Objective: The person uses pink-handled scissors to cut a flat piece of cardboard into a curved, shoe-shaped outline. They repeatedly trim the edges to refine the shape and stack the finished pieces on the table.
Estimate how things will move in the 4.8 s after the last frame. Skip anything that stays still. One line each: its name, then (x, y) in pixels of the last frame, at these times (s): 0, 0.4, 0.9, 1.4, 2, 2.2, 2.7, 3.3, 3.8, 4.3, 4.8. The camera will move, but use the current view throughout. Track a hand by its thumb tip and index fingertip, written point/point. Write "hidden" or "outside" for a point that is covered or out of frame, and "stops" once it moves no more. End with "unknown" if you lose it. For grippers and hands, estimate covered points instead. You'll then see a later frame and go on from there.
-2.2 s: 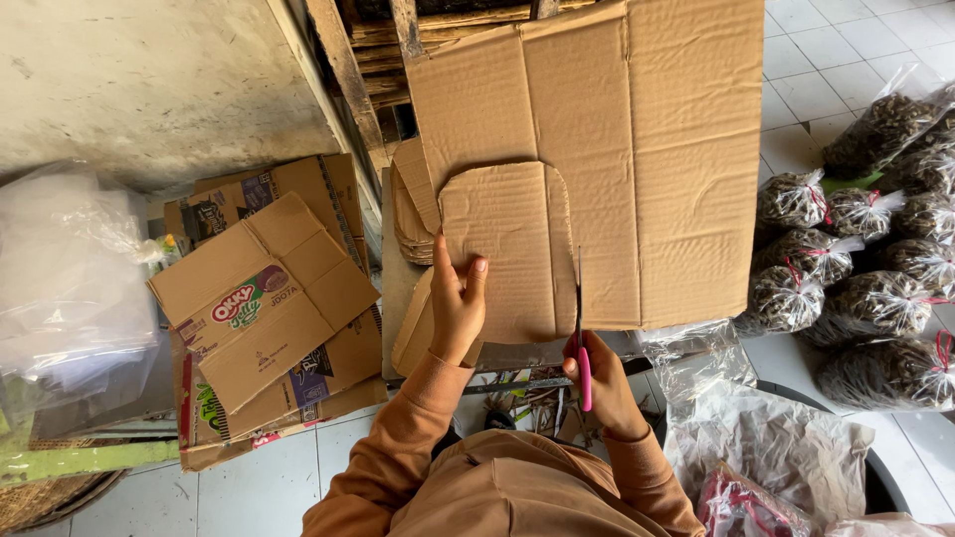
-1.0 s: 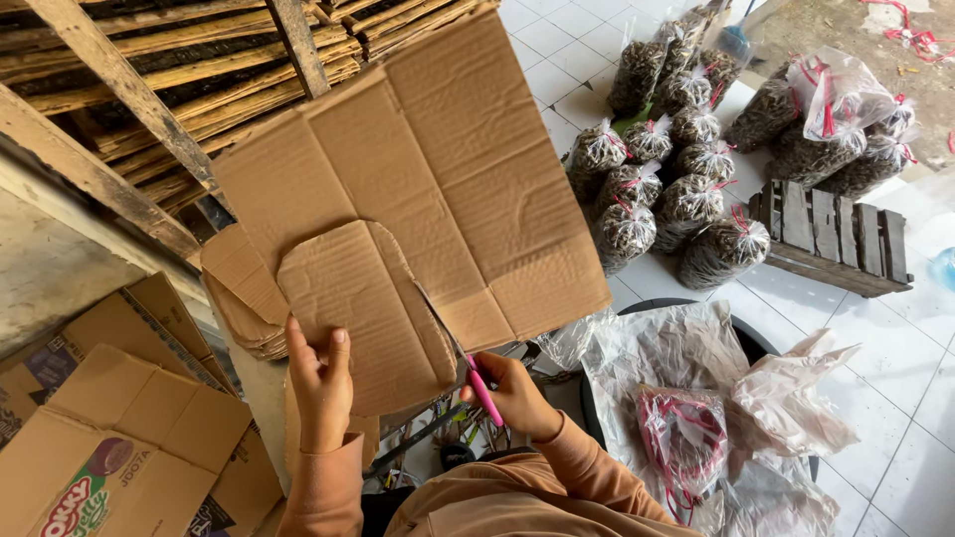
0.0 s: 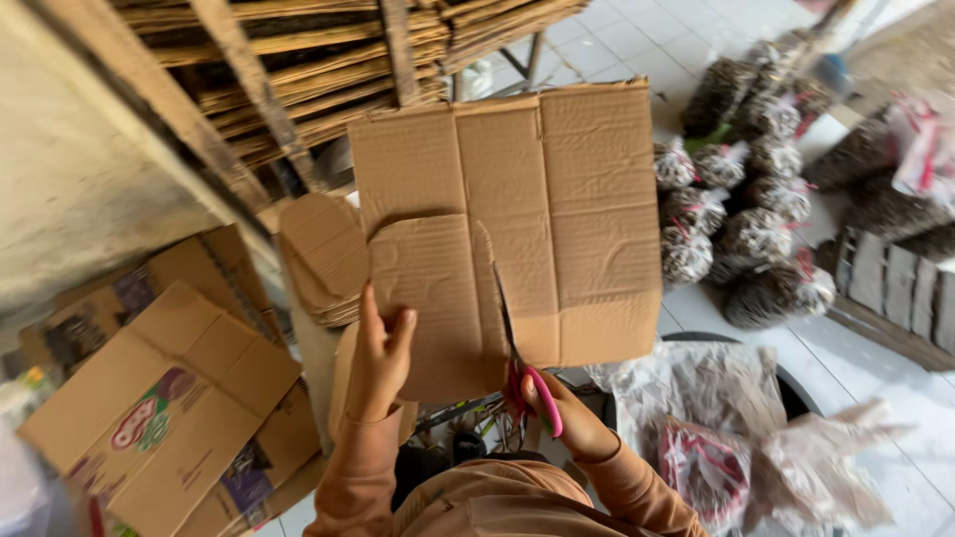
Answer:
pink-handled scissors: (519, 362) (496, 356) (486, 357) (489, 347) (486, 341) (474, 345) (481, 331) (481, 369) (490, 369) (517, 352) (527, 342)
large cardboard sheet: (530, 224) (442, 221) (378, 236) (372, 236) (389, 244) (383, 246) (407, 246) (279, 289) (259, 277) (360, 267) (414, 250)
rounded cardboard template: (436, 306) (414, 314) (405, 318) (413, 325) (415, 341) (406, 341) (417, 343) (350, 353) (346, 334) (387, 304) (408, 302)
left hand: (409, 313)/(370, 282) (386, 324)/(346, 295) (377, 325)/(331, 294) (382, 331)/(343, 296) (382, 347)/(342, 316) (369, 348)/(331, 312) (380, 353)/(342, 316) (318, 346)/(304, 282) (323, 323)/(322, 255) (369, 285)/(382, 225) (396, 283)/(410, 224)
right hand: (527, 376)/(507, 395) (493, 375)/(482, 377) (474, 377)/(470, 373) (471, 366)/(470, 361) (472, 357)/(470, 360) (470, 360)/(465, 372) (473, 346)/(463, 350) (479, 398)/(486, 395) (486, 394)/(491, 391) (512, 368)/(515, 377) (515, 353)/(521, 361)

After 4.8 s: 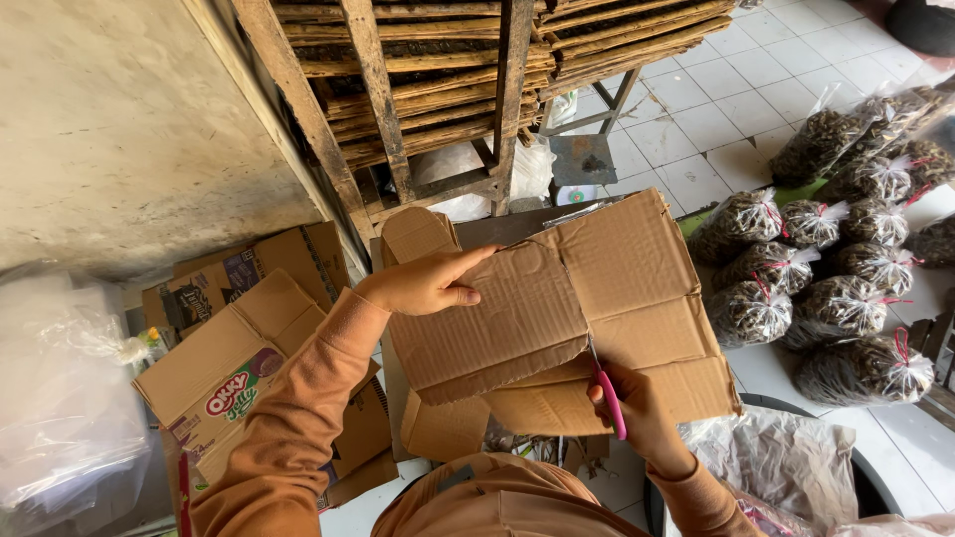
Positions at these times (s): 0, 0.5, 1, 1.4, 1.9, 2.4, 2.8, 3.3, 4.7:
pink-handled scissors: (601, 376) (607, 332) (595, 283) (611, 260) (568, 331) (552, 350) (552, 357) (598, 307) (539, 367)
large cardboard sheet: (634, 316) (626, 296) (586, 350) stops
rounded cardboard template: (492, 321) (503, 311) (499, 297) (506, 306) (475, 310) (469, 343) (469, 349) (475, 354) hidden
left hand: (484, 300)/(504, 243) (498, 288)/(514, 236) (493, 275)/(504, 233) (493, 290)/(507, 241) (439, 312)/(433, 281) (433, 343)/(422, 305) (428, 354)/(415, 311) (442, 361)/(433, 327) (480, 352)/(471, 329)
right hand: (591, 386)/(591, 393) (593, 339)/(596, 349) (592, 290)/(590, 313) (579, 295)/(589, 281) (560, 373)/(552, 330) (538, 396)/(548, 373) (541, 401)/(545, 379) (552, 362)/(561, 335) (534, 402)/(515, 363)

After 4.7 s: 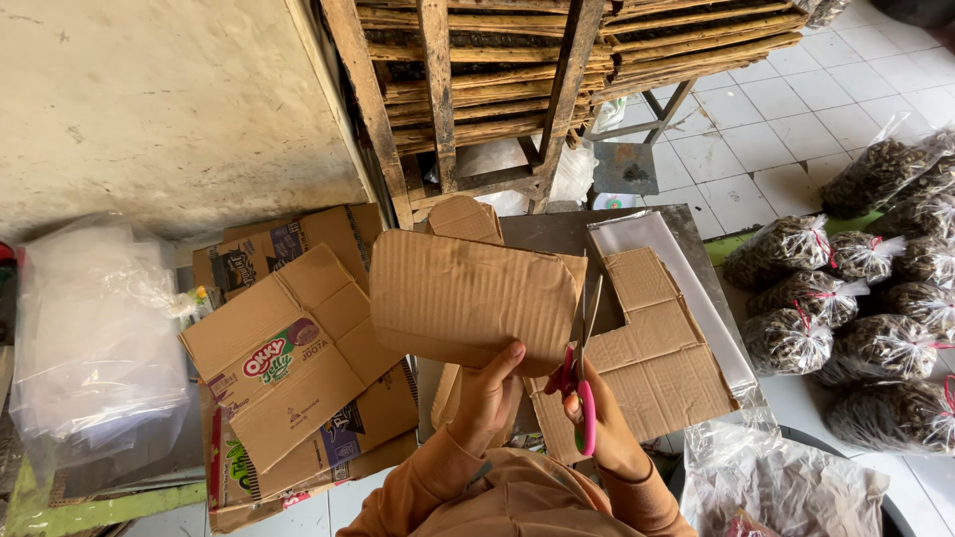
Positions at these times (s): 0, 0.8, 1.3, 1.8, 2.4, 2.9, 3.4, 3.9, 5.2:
pink-handled scissors: (577, 370) (581, 371) (583, 380) (590, 368) (629, 380) (602, 362) (614, 354) (630, 344) (617, 341)
rounded cardboard template: hidden hidden hidden hidden hidden (487, 290) (458, 308) (470, 308) hidden
rounded cardboard cutout: (475, 301) (476, 309) (464, 310) (481, 305) (533, 333) (525, 352) (534, 350) (541, 344) (525, 294)
left hand: (517, 348)/(510, 324) (517, 361)/(514, 348) (497, 371)/(498, 363) (496, 369)/(494, 346) (490, 352)/(486, 323) (487, 352)/(477, 349) (494, 355)/(485, 341) (494, 348)/(486, 348) (495, 362)/(439, 340)
right hand: (571, 404)/(551, 363) (568, 395)/(559, 382) (566, 410)/(572, 398) (573, 390)/(569, 382) (576, 393)/(591, 383) (560, 389)/(570, 372) (573, 371)/(577, 369) (584, 357)/(592, 355) (569, 353)/(582, 350)

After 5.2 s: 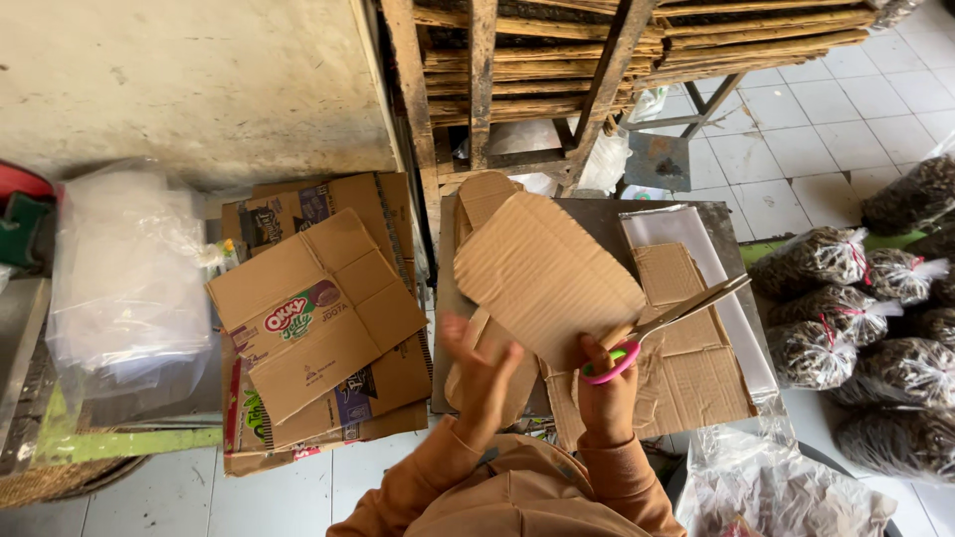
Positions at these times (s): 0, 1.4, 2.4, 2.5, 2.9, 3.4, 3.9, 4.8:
pink-handled scissors: (639, 336) (556, 376) (562, 384) (563, 386) (568, 389) (572, 379) (665, 392) (625, 383)
rounded cardboard cutout: (548, 279) (472, 285) (490, 298) (499, 296) (502, 301) (488, 334) (502, 381) (476, 389)
rounded cardboard cutout: (507, 380) (507, 380) (507, 380) (507, 380) (507, 380) (507, 380) (507, 380) (478, 338)
left hand: (512, 344)/(457, 316) (498, 350)/(493, 333) (488, 365)/(483, 337) (486, 363)/(483, 328) (488, 363)/(485, 329) (489, 381)/(484, 334) (455, 400)/(445, 386) (428, 393)/(417, 378)
right hand: (587, 343)/(601, 341) (556, 402)/(531, 394) (553, 417)/(546, 407) (551, 420)/(546, 406) (555, 422)/(551, 408) (556, 397)/(555, 404) (643, 399)/(634, 398) (607, 390)/(599, 403)

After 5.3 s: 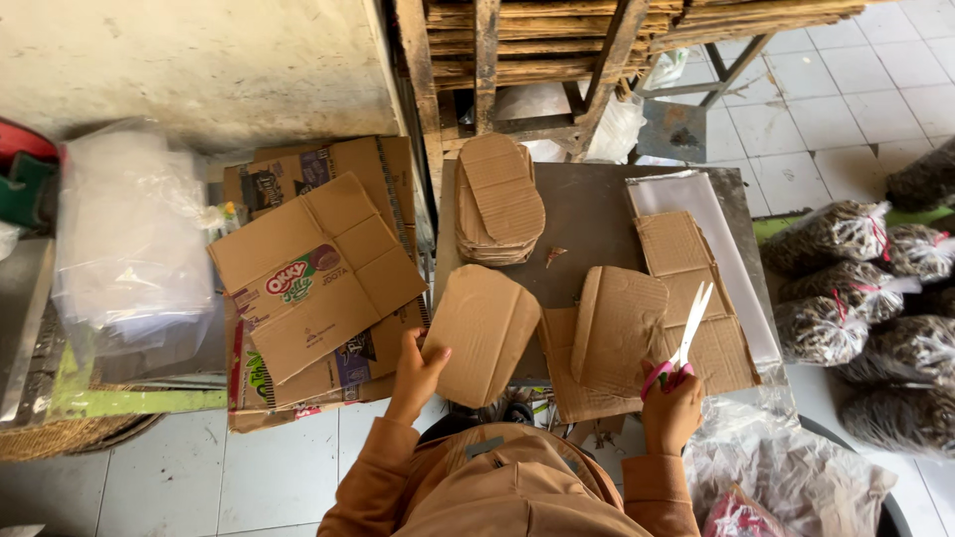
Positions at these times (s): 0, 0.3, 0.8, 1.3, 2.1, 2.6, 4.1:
pink-handled scissors: (679, 355) (671, 362) (660, 366) (675, 428) (714, 421) (723, 421) (686, 409)
large cardboard sheet: (689, 328) (689, 328) (689, 328) (661, 332) (681, 326) (687, 332) (687, 284)
rounded cardboard template: (619, 328) (626, 328) (615, 317) (467, 325) (473, 326) (533, 325) (711, 370)
rounded cardboard cutout: (480, 334) (507, 310) stops
left hand: (450, 345)/(427, 327) (476, 338)/(446, 306) (561, 325)/(561, 327) (425, 330)/(415, 319) (442, 330)/(407, 296) (480, 310)/(475, 299) (625, 314)/(616, 287)
right hand: (651, 372)/(678, 378) (651, 372)/(669, 376) (624, 372)/(639, 381) (645, 414)/(659, 433) (676, 404)/(687, 409) (686, 414)/(695, 412) (658, 396)/(675, 404)

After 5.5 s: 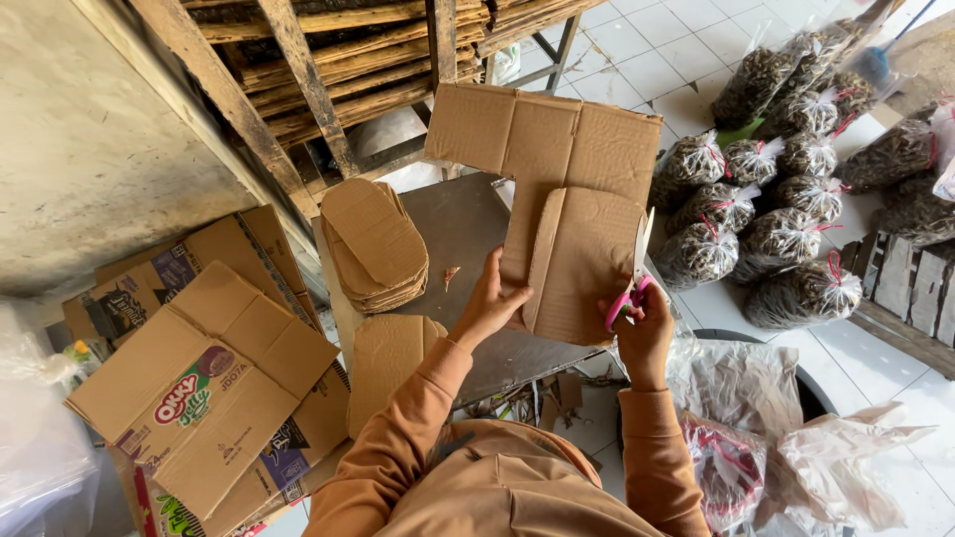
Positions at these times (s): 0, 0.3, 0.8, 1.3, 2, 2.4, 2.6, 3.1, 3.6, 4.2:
pink-handled scissors: (634, 283) (642, 278) (621, 299) (606, 317) (664, 320) (567, 342) (570, 332) (562, 330) (565, 328) (828, 259)
large cardboard sheet: (549, 172) (542, 167) (503, 170) (472, 193) (386, 166) (357, 166) (343, 173) (333, 185) (323, 174) (360, 149)
rounded cardboard template: (585, 265) (584, 260) (556, 272) (543, 284) (497, 228) (483, 219) (473, 226) (467, 232) (463, 237) (483, 260)
left hand: (528, 289)/(508, 246) (530, 285)/(501, 242) (507, 295)/(505, 282) (500, 297)/(489, 279) (457, 258)/(450, 250) (443, 253)/(432, 246) (437, 266)/(426, 251) (432, 271)/(419, 254) (428, 273)/(417, 267) (438, 288)/(423, 257)
right hand: (602, 306)/(623, 279) (601, 300)/(626, 272) (583, 312)/(606, 284) (573, 321)/(596, 291) (623, 332)/(614, 305) (563, 392)/(534, 356) (558, 382)/(539, 344) (549, 369)/(541, 344) (559, 374)/(541, 353) (863, 309)/(744, 292)

